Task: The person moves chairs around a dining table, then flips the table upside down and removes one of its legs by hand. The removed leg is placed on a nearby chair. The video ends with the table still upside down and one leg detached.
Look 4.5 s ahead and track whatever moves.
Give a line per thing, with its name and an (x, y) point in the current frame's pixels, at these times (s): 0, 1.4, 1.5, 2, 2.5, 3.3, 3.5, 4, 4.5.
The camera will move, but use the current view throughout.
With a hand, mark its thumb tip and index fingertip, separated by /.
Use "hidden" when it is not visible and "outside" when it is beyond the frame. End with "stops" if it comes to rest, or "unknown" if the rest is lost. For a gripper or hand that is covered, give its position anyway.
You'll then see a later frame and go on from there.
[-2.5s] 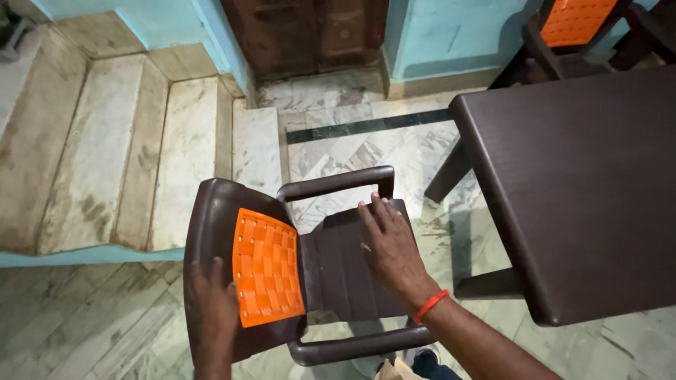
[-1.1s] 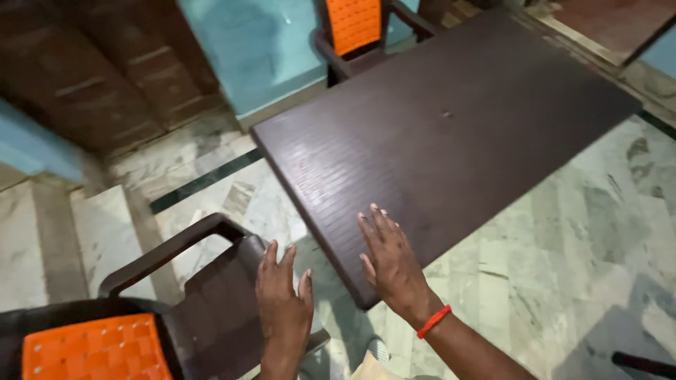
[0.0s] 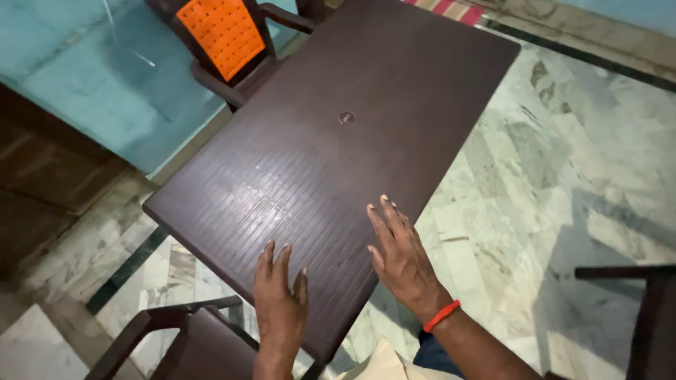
left hand: (302, 270)/(287, 246) (461, 77)/(449, 55) (462, 71)/(449, 50) (504, 23)/(487, 5) outside outside outside outside outside
right hand: (372, 250)/(372, 207) (515, 55)/(509, 22) (514, 47)/(507, 14) outside outside outside outside outside outside

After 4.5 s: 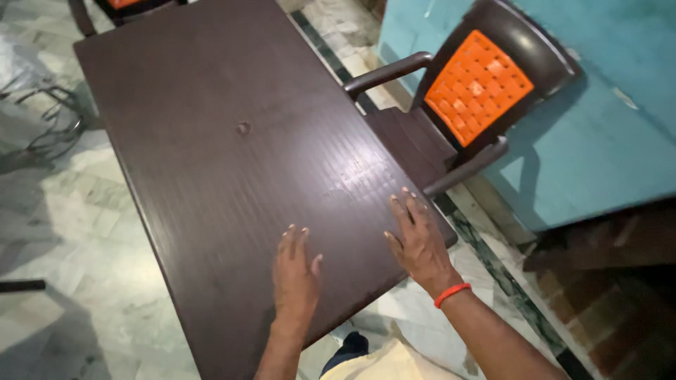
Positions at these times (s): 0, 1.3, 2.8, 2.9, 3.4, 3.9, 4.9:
dark brown plastic dining table: (244, 129) (244, 129) (237, 136) (236, 136) (233, 140) (229, 139) (199, 151)
left hand: (319, 258)/(303, 230) (389, 284)/(365, 255) (435, 209)/(400, 194) (432, 211)/(398, 194) (428, 220)/(398, 201) (424, 217)/(392, 205) (381, 215)/(363, 199)
right hand: (388, 234)/(394, 199) (405, 228)/(400, 198) (392, 172)/(377, 147) (390, 170)/(377, 143) (380, 172)/(373, 136) (375, 177)/(368, 139) (345, 198)/(340, 153)

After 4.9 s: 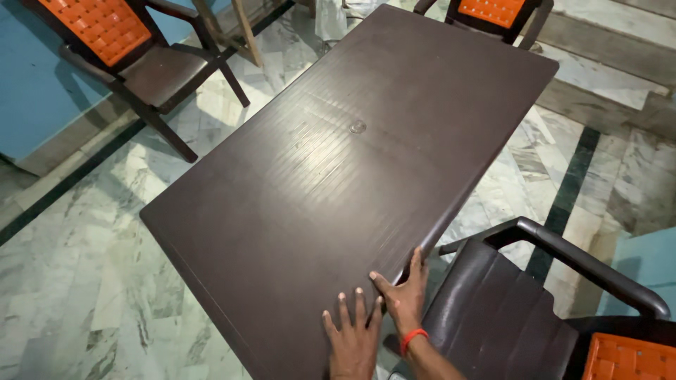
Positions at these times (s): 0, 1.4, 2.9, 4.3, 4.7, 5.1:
dark brown plastic dining table: (357, 129) (280, 88) (267, 74) (279, 67) stops
left hand: (373, 325)/(378, 294) (259, 259)/(270, 203) (248, 218)/(252, 171) (257, 230)/(248, 181) (290, 185)/(281, 152) (302, 173)/(292, 141)
right hand: (372, 274)/(420, 247) (286, 233)/(292, 200) (286, 193)/(306, 180) (318, 143)/(322, 116) (329, 147)/(322, 107) (345, 139)/(323, 101)

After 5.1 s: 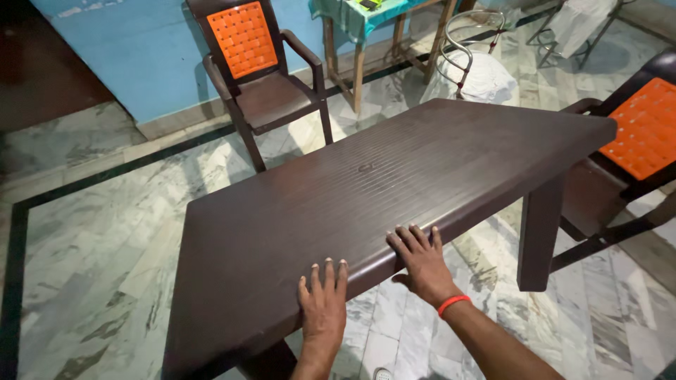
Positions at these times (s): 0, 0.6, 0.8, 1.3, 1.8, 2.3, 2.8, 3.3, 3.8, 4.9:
dark brown plastic dining table: (365, 169) (361, 173) (357, 172) (355, 171) (349, 162) (345, 181) (364, 250) (366, 239) (361, 215) (360, 220)
left hand: (336, 297)/(341, 260) (331, 297)/(329, 262) (369, 270)/(367, 242) (373, 257)/(373, 232) (362, 227)/(358, 207) (338, 198)/(334, 179) (344, 235)/(341, 219) (347, 218)/(346, 203) (342, 204)/(341, 187) (349, 216)/(339, 197)
right hand: (395, 281)/(389, 233) (448, 233)/(430, 215) (443, 229)/(427, 214) (454, 215)/(438, 200) (434, 193)/(420, 179) (402, 165)/(388, 152) (399, 200)/(387, 194) (408, 198)/(390, 189) (396, 176)/(380, 171) (387, 198)/(372, 180)

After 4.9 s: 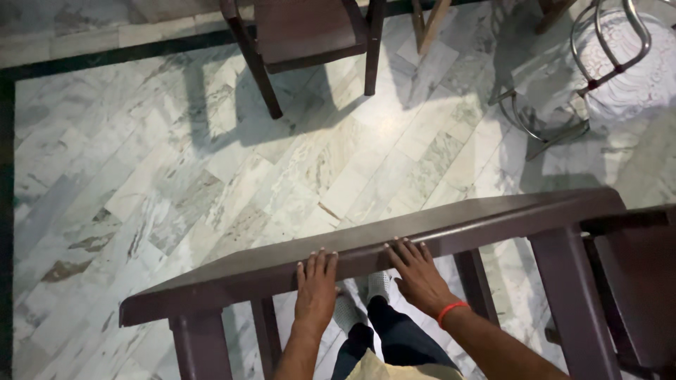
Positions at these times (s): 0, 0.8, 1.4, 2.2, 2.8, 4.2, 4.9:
dark brown plastic dining table: (364, 241) (366, 233) (366, 233) (366, 233) (366, 233) (366, 233) (299, 328)
left hand: (338, 289)/(333, 255) (352, 336)/(343, 305) outside outside outside outside outside
right hand: (397, 279)/(387, 244) (389, 328)/(388, 291) outside outside outside outside outside

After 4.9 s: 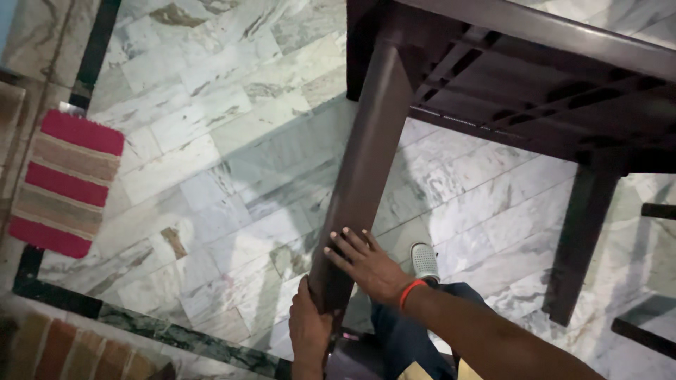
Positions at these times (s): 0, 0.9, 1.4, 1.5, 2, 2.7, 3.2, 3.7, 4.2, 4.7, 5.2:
dark brown plastic dining table: (549, 103) (627, 28) (673, 20) outside outside (674, 44) outside outside outside outside outside
left hand: (335, 311)/(304, 277) (368, 219)/(328, 173) (387, 197)/(355, 141) (392, 190)/(357, 139) (385, 187)/(378, 142) (399, 205)/(369, 141) (421, 194)/(379, 144) (440, 150)/(391, 89) (455, 91)/(394, 50) (487, 22)/outside outside
right hand: (358, 270)/(327, 248) (376, 234)/(361, 190) (418, 219)/(396, 172) (433, 218)/(409, 172) outside outside (483, 135)/(448, 90) (427, 122)/(396, 76) (441, 90)/(416, 25) (480, 23)/outside outside

